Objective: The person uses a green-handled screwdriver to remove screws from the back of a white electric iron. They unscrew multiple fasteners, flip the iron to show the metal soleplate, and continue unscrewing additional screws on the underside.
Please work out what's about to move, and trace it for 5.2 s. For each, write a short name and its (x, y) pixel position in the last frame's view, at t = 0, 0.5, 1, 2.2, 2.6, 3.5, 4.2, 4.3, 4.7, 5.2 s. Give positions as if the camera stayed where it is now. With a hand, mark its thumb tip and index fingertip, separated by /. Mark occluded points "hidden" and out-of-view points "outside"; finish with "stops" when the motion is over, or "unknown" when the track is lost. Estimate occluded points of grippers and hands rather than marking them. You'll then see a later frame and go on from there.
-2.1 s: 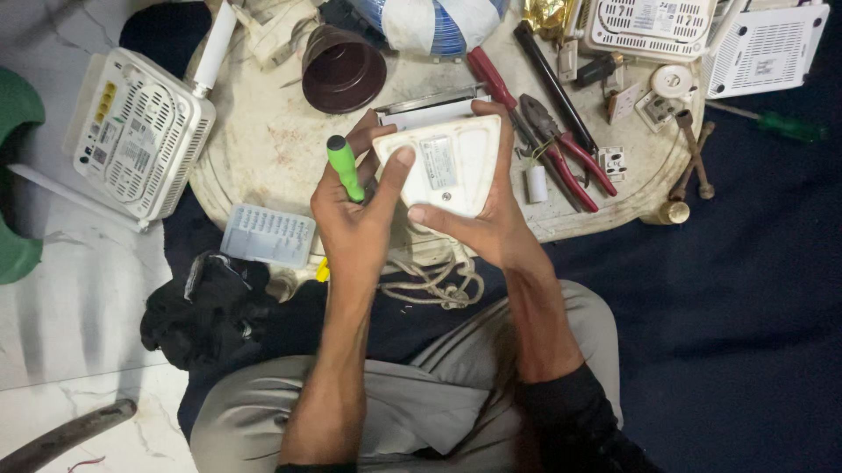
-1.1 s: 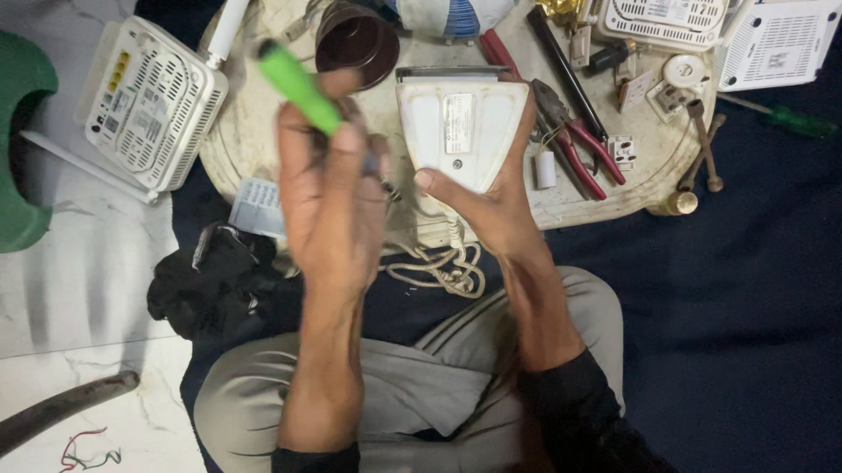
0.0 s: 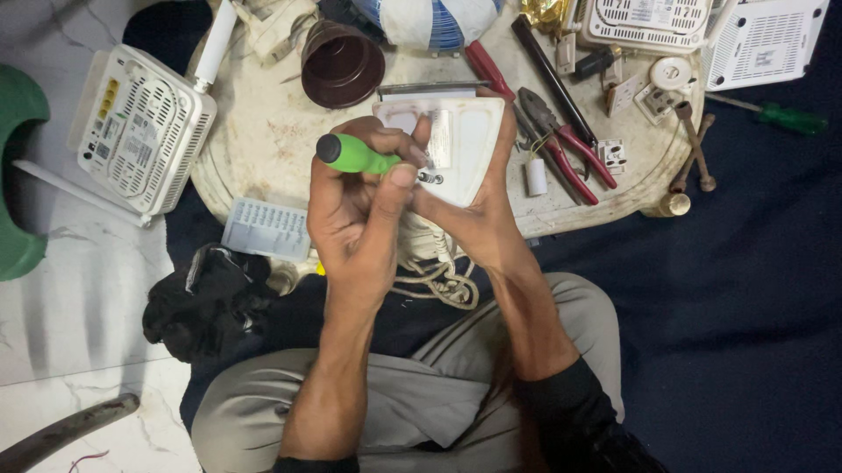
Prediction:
white electric iron: (450, 145) (453, 143) (449, 143) (446, 141) (442, 139) (441, 134) (443, 121) stops
light green screwdriver with black cap: (368, 159) (381, 168) (371, 166) (391, 157) (361, 148) (416, 177) (426, 158) (425, 158) (414, 154) (419, 181)
left hand: (407, 173)/(388, 152) (420, 183)/(407, 160) (414, 180)/(398, 163) (434, 181)/(397, 138) (427, 168)/(379, 128) (456, 184)/(438, 148) (436, 177)/(418, 147) (437, 178)/(425, 148) (442, 173)/(386, 106) (450, 199)/(390, 161)
right hand: (409, 195)/(497, 90) (406, 196)/(492, 94) (403, 198)/(488, 100) (408, 197)/(492, 100) (406, 193)/(498, 92) (406, 189)/(489, 87) (413, 179)/(496, 75) (411, 180)/(494, 75) stops

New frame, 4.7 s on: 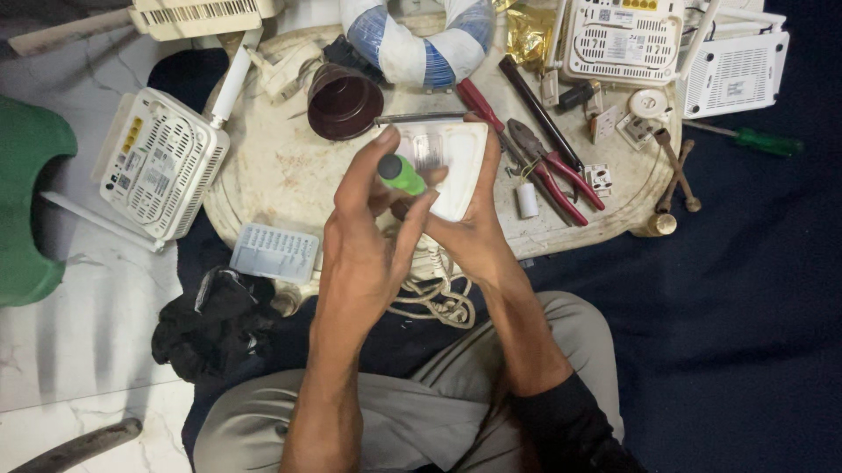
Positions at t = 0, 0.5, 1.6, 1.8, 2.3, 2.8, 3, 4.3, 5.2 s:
light green screwdriver with black cap: (404, 177) (403, 192) (419, 220) (420, 220) (432, 226) (445, 232) (450, 234) hidden (451, 231)
left hand: (431, 195)/(378, 137) (434, 212)/(375, 170) (433, 234)/(402, 219) (431, 230)/(396, 228) (456, 225)/(421, 230) (479, 229)/(467, 205) (484, 250)/(454, 242) (477, 238)/(444, 226) (461, 223)/(433, 214)
right hand: (408, 209)/(473, 119) (405, 218)/(475, 123) (415, 215)/(477, 120) (412, 206)/(482, 118) (414, 208)/(476, 120) (419, 208)/(494, 121) (420, 198)/(480, 120) (418, 196)/(489, 119) (416, 212)/(486, 123)

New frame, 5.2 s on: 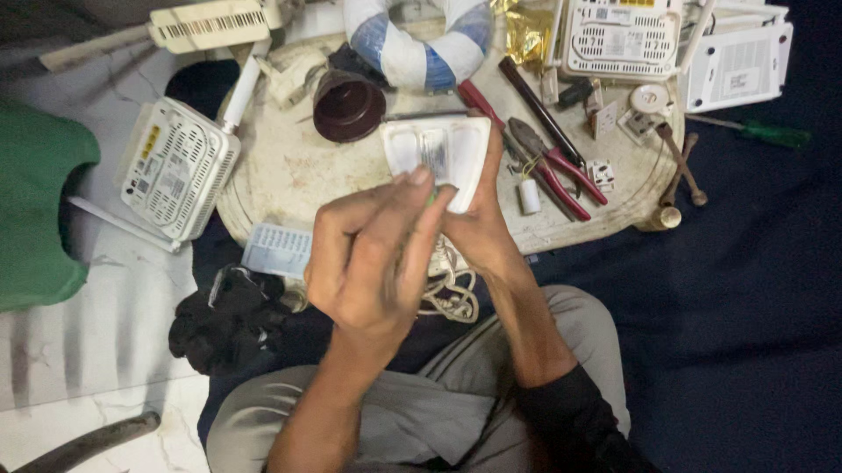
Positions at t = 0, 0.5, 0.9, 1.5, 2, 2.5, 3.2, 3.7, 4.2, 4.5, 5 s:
left hand: (445, 193)/(413, 177) (437, 199)/(405, 190) (446, 207)/(435, 187) (439, 199)/(437, 171) (447, 201)/(439, 171) (428, 202)/(428, 172) (446, 213)/(441, 180) (433, 202)/(427, 173) (455, 210)/(450, 179) (470, 220)/(449, 196) (468, 219)/(450, 191)

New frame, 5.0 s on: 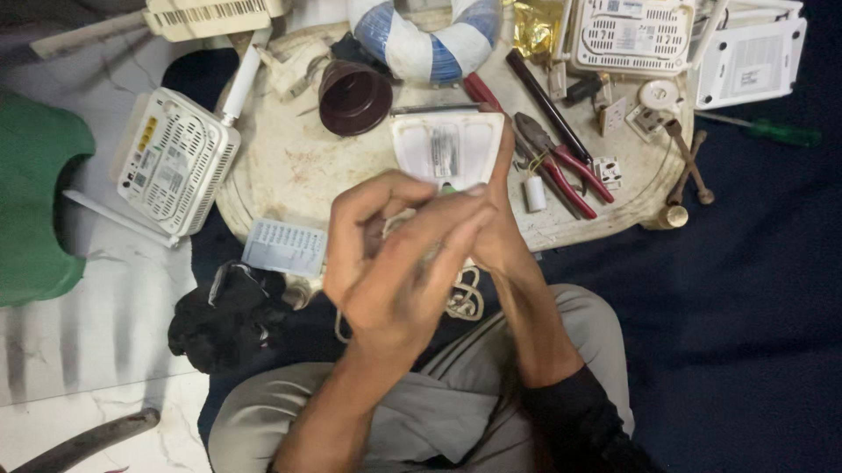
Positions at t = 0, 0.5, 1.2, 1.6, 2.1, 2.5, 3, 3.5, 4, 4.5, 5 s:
white electric iron: (447, 150) (442, 148) (440, 153) (442, 149) (444, 151) (447, 153) (429, 148) (425, 145) (424, 152) stops
light green screwdriver with black cap: (447, 191) (451, 198) (457, 208) hidden hidden hidden hidden (419, 206) hidden hidden hidden
left hand: (482, 219)/(465, 190) (464, 213)/(458, 187) (485, 232)/(467, 207) (465, 227)/(447, 207) (476, 218)/(453, 196) (471, 237)/(457, 210) (457, 222)/(428, 169) (440, 202)/(412, 196) (389, 191)/(411, 214) (414, 195)/(431, 213) (403, 224)/(432, 221)
right hand: (433, 192)/(490, 116) (423, 196)/(493, 107) (419, 197)/(484, 105) (427, 200)/(494, 113) (425, 186)/(484, 111) (435, 201)/(489, 108) (415, 197)/(471, 107) (420, 189)/(479, 109) (417, 214)/(459, 111) (417, 209)/(460, 120) (403, 213)/(465, 116)

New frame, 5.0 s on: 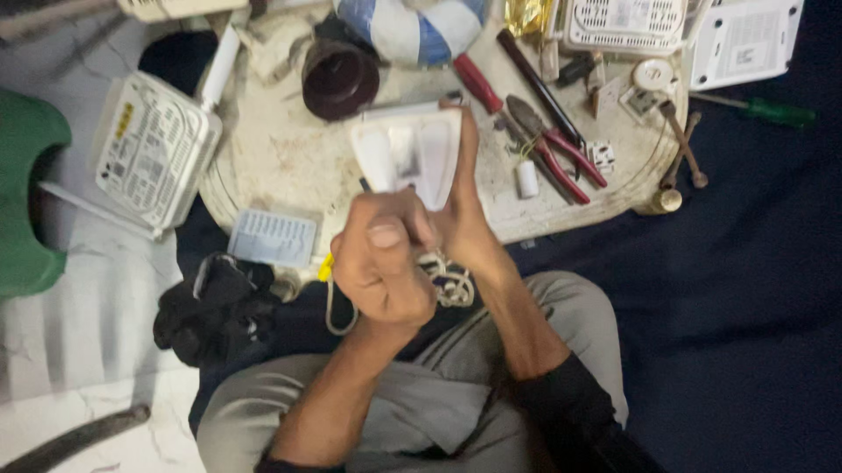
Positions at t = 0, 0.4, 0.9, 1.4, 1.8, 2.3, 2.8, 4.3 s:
white electric iron: (408, 152) (415, 162) (412, 173) (418, 181) (404, 189) (397, 196) (386, 194) (412, 114)
light green screwdriver with black cap: hidden hidden hidden hidden (316, 227) (326, 207) (356, 213) (393, 230)
left hand: (389, 220)/(420, 217) (402, 212)/(421, 244) (414, 229)/(433, 261) (324, 205)/(359, 235) (201, 222)/(261, 234) (201, 163)/(238, 178) (301, 144)/(314, 161) (387, 193)/(374, 168)
right hand: (392, 210)/(453, 111) (403, 219)/(452, 122) (410, 232)/(446, 117) (408, 235)/(451, 117) (395, 246)/(434, 121) (401, 218)/(421, 139) (440, 171)/(414, 161) (450, 187)/(437, 138)

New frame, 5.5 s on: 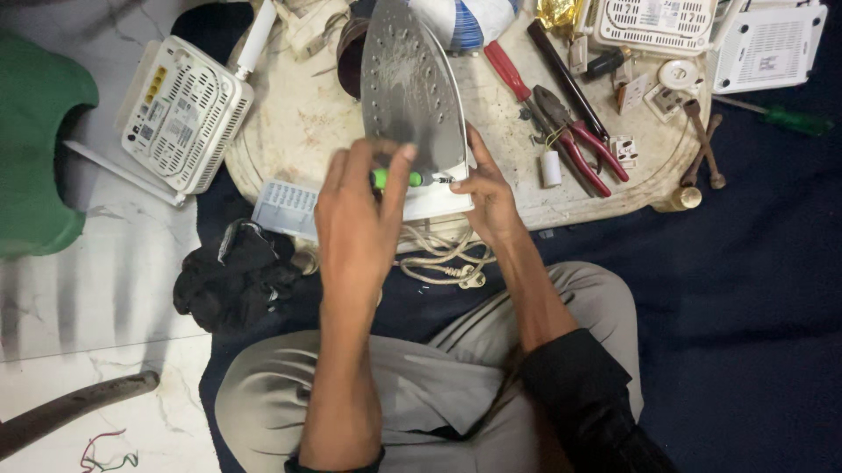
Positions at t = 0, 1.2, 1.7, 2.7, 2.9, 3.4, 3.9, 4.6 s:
white electric iron: (413, 110) (458, 101) (451, 107) (446, 125) (433, 129) (426, 132) (418, 129) (435, 129)
light green screwdriver with black cap: (405, 179) (440, 197) (441, 195) (427, 206) (424, 202) (417, 200) (423, 188) (441, 176)
left hand: (403, 158)/(387, 155) (446, 198)/(435, 191) (447, 195)/(438, 182) (434, 209)/(426, 191) (430, 204)/(422, 189) (423, 199)/(414, 189) (430, 193)/(411, 181) (443, 201)/(434, 187)
right hand: (460, 189)/(457, 121) (501, 121)/(468, 118) (496, 126)/(462, 125) (492, 148)/(472, 132) (478, 155)/(465, 150) (471, 159)/(461, 150) (459, 158)/(444, 142) (475, 155)/(441, 149)

